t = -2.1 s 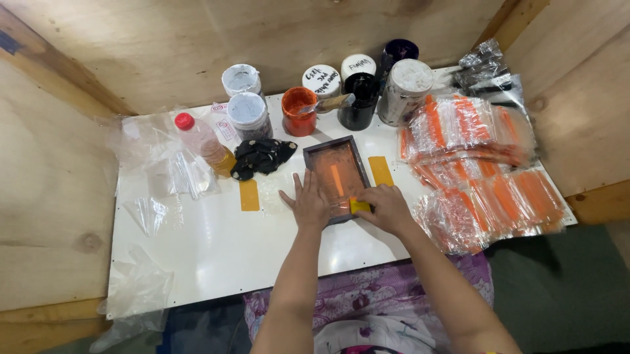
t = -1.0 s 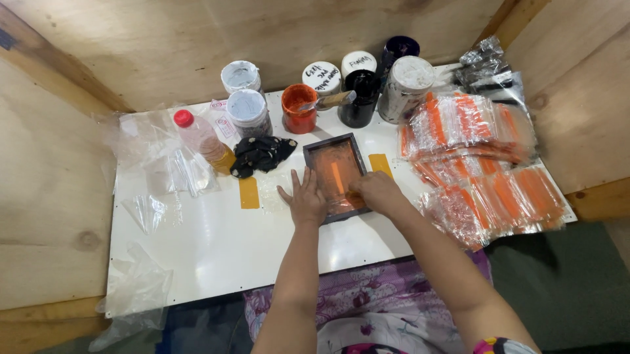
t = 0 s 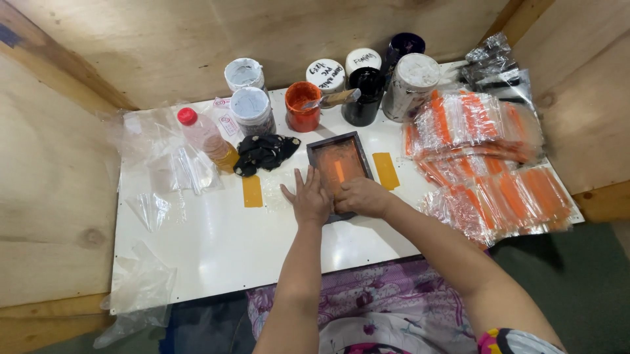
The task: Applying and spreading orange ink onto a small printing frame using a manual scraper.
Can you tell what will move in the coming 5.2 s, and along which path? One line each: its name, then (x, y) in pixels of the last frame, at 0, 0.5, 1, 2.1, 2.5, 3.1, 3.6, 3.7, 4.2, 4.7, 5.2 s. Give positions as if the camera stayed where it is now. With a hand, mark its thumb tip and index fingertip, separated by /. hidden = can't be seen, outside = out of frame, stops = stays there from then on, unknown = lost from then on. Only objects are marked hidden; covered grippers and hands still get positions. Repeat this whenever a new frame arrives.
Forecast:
small yellow scraper: (343, 201) (345, 199) (359, 195) (334, 179) (338, 199) (345, 198) (341, 160) (339, 155) (340, 180) (354, 201) (356, 196)
left hand: (318, 189)/(317, 170) (317, 190)/(315, 170) (317, 190)/(315, 170) (319, 191)/(316, 171) (317, 189)/(315, 170) (318, 195)/(314, 170) (319, 212)/(318, 178) (316, 210)/(318, 178) (319, 208)/(317, 177) (313, 203)/(318, 178) (315, 214)/(318, 178)
right hand: (340, 205)/(345, 208) (353, 199)/(356, 204) (372, 196)/(369, 199) (335, 174)/(335, 174) (346, 198)/(345, 200) (353, 199)/(351, 204) (351, 158)/(348, 159) (348, 151)/(343, 155) (348, 186)/(347, 185) (361, 200)/(357, 202) (365, 191)/(365, 193)

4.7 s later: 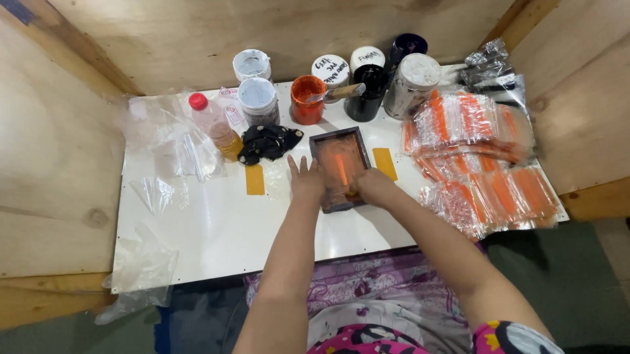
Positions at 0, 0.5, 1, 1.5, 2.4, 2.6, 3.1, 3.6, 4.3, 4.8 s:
small yellow scraper: (352, 192) (355, 187) (340, 186) (345, 158) (345, 148) (342, 155) (352, 184) (337, 163) (348, 171) (341, 148)
left hand: (315, 189)/(320, 167) (316, 201)/(319, 167) (321, 207)/(318, 167) (325, 208)/(319, 168) stops
right hand: (360, 191)/(356, 194) (364, 182)/(364, 185) (346, 192)/(346, 195) (349, 162)/(353, 160) (350, 149)/(347, 150) (350, 155)/(346, 153) (363, 181)/(361, 186) (348, 163)/(343, 166) (349, 170)/(347, 163) (346, 147)/(346, 146)

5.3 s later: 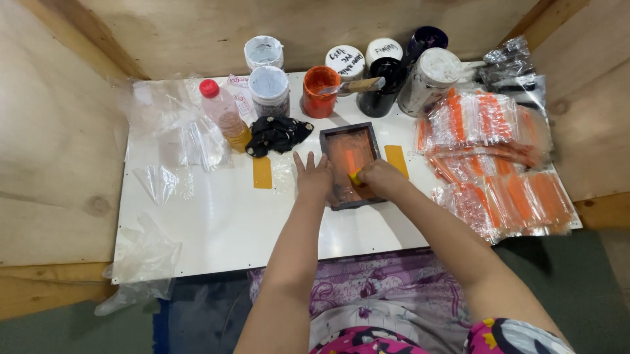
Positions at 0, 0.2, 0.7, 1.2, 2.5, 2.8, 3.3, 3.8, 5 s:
small yellow scraper: (356, 178) (364, 186) (353, 190) (354, 173) (377, 190) stops
right hand: (365, 179)/(365, 183) (374, 186)/(375, 191) (360, 192)/(357, 190) (365, 171)/(363, 175) (384, 191)/(379, 190) (379, 201)/(378, 193) (355, 213)/(359, 196) (349, 213)/(356, 189) (404, 178)/(399, 185)

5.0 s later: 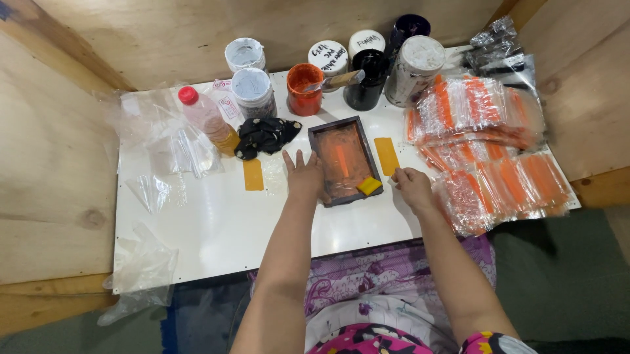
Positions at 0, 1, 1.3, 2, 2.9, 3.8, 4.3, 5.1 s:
small yellow scraper: (369, 186) (347, 164) (355, 182) (338, 151) (347, 184) (328, 139) (336, 165) (340, 138)
left hand: (329, 204)/(318, 160) (328, 204)/(319, 160) (326, 204)/(319, 159) (323, 200)/(319, 159) (323, 203)/(319, 160) (322, 187)/(319, 152) (325, 194)/(317, 154) (324, 198)/(318, 154)
right hand: (397, 169)/(392, 177) (356, 168)/(355, 170) (364, 183)/(362, 184) (347, 152)/(344, 154) (359, 188)/(356, 189) (334, 139)/(325, 136) (346, 176)/(342, 168) (346, 135)/(344, 136)

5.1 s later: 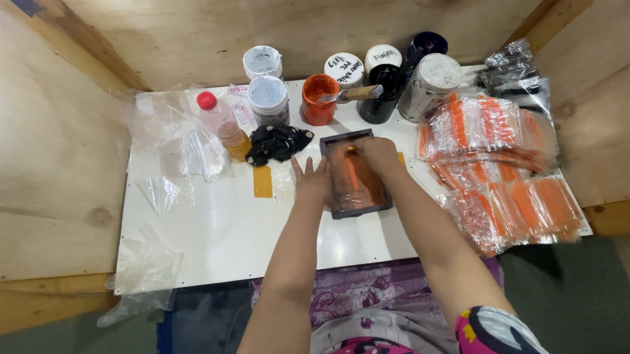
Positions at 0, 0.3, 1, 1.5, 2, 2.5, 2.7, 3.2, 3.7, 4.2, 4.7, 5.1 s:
small yellow scraper: (351, 149) (350, 163) (366, 194) (342, 159) (364, 192) (359, 181) (364, 177) (355, 182) (369, 196) (362, 191) (361, 182) (357, 171)
right hand: (358, 147)/(356, 148) (362, 168)/(360, 169) (371, 196)/(366, 193) (352, 158)/(344, 156) (373, 200)/(370, 195) (362, 180)/(366, 178) (370, 178)/(374, 176) (367, 184)/(364, 185) (378, 198)/(371, 197) (374, 196)/(370, 199) (367, 179)/(367, 176) (368, 170)/(365, 169)

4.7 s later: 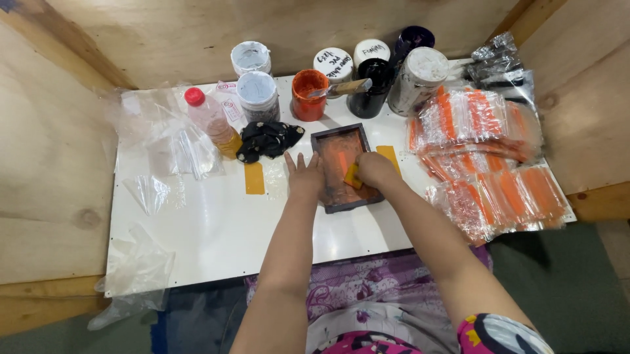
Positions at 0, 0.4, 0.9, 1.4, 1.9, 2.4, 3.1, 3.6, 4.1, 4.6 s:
small yellow scraper: (353, 176) (348, 165) (343, 169) (350, 177) (334, 150) (344, 183) (348, 138) (341, 168) (342, 163) (328, 160)
right hand: (359, 173)/(359, 170) (360, 163)/(357, 163) (352, 179)/(353, 173) (355, 180)/(354, 178) (344, 150)/(343, 153) (358, 186)/(356, 190) (356, 140)/(350, 136) (349, 178)/(348, 172) (350, 164)/(348, 163) (337, 166)/(333, 166)

